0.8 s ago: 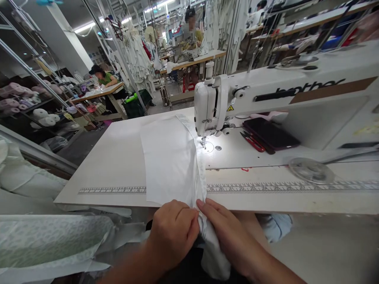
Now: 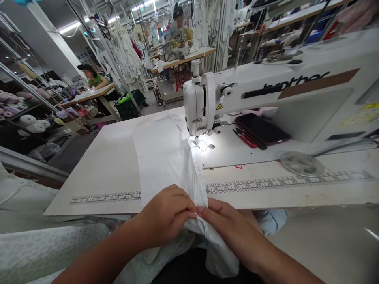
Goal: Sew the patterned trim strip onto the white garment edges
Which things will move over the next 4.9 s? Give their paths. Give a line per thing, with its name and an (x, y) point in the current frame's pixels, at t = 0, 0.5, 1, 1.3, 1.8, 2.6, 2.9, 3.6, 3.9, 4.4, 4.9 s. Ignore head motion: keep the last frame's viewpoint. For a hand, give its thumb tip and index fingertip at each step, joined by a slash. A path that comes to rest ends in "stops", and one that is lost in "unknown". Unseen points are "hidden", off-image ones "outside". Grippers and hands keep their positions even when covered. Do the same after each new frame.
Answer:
white garment with patterned trim: (173, 170) (171, 165) (168, 163) (168, 158) (177, 158) (176, 155) (172, 156) (168, 169) (167, 162) (169, 160) (174, 167)
left hand: (193, 211)/(195, 218) (199, 210)/(194, 207) (222, 183)/(212, 194) (217, 185)/(220, 187) (243, 213)/(241, 214) (236, 205)/(230, 205) (233, 202)/(228, 208) (157, 162)/(158, 152) (198, 160)/(201, 159) (197, 166)/(198, 160) (193, 151)/(192, 146)
right hand: (194, 204)/(189, 214) (195, 208)/(191, 214) (221, 194)/(220, 193) (224, 193)/(228, 182) (251, 229)/(247, 210) (250, 231)/(242, 212) (238, 214)/(219, 207) (210, 227)/(205, 221) (216, 219)/(208, 218) (231, 228)/(222, 222) (221, 197)/(218, 198)

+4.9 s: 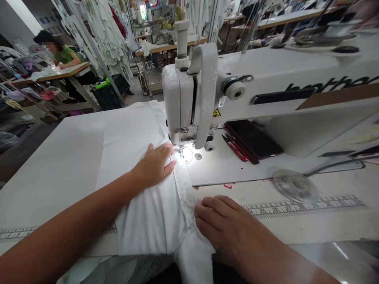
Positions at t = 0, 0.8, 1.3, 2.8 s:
white garment with patterned trim: (148, 185) (148, 176) (147, 158) (146, 177)
left hand: (174, 161)/(174, 155) (186, 213)/(187, 217) (178, 176)/(184, 176) (174, 159)/(180, 160)
right hand: (204, 230)/(200, 231) (209, 229)/(193, 211) (200, 184)/(189, 178) (199, 181)/(191, 181)

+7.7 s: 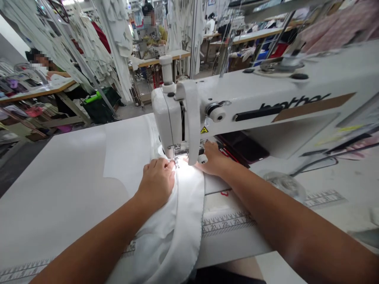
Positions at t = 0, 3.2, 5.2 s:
white garment with patterned trim: (163, 209) hidden (93, 245)

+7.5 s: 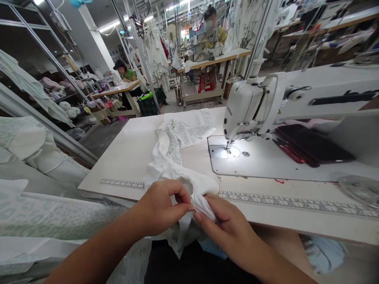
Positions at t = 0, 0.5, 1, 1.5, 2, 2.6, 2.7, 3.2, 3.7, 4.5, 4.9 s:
white garment with patterned trim: (176, 175) (178, 182) (173, 173) (176, 168) (182, 180) (148, 129) (150, 109) (156, 158) (172, 144) (176, 146) (180, 146)
left hand: (191, 207)/(188, 207) (201, 183)/(210, 181) (216, 190)/(211, 201) (196, 181)/(206, 186) (208, 200)/(191, 176) (131, 138)/(138, 131) (128, 126)/(139, 120) (215, 163)/(218, 155) (227, 150)/(228, 152) (225, 157)/(225, 164) (225, 158)/(225, 164)
right hand: (195, 209)/(202, 222) (222, 200)/(212, 198) (217, 195)/(214, 195) (221, 206)/(218, 193) (208, 167)/(200, 165) (201, 114)/(189, 110) (207, 134)/(192, 131) (229, 184)/(220, 176) (246, 169)/(240, 160) (238, 169)/(232, 160) (239, 167)/(233, 161)

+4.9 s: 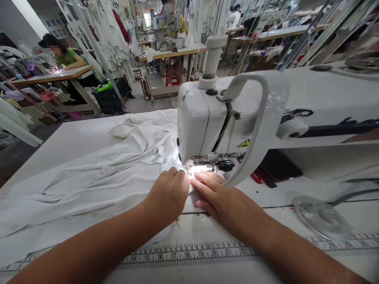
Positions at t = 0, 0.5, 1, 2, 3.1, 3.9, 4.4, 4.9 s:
white garment with patterned trim: (118, 177) (119, 177) (118, 173) (111, 179) (114, 177) (112, 175) (109, 175) (106, 176)
thin dark red pen-like tool: (265, 174) (265, 174) (265, 174) (265, 174) (265, 174) hidden hidden (237, 155)
left hand: (181, 185)/(182, 193) (180, 184)/(180, 194) (184, 182)/(182, 189) (191, 176)/(185, 178) (191, 180)/(187, 185) stops
right hand: (197, 199)/(190, 189) (197, 197)/(189, 189) (199, 195)/(191, 187) (197, 173)/(198, 178) (205, 176)/(204, 183) (232, 140)/(235, 133) unknown

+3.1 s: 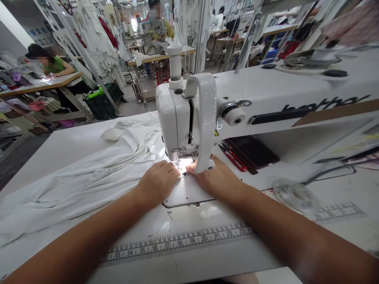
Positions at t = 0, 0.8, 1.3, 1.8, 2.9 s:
white garment with patterned trim: (107, 177) (105, 176) (102, 176) (99, 177) (102, 176)
thin dark red pen-like tool: (242, 159) hidden hidden (220, 148) (224, 161)
right hand: (193, 169)/(194, 176) (217, 135)/(219, 128) unknown

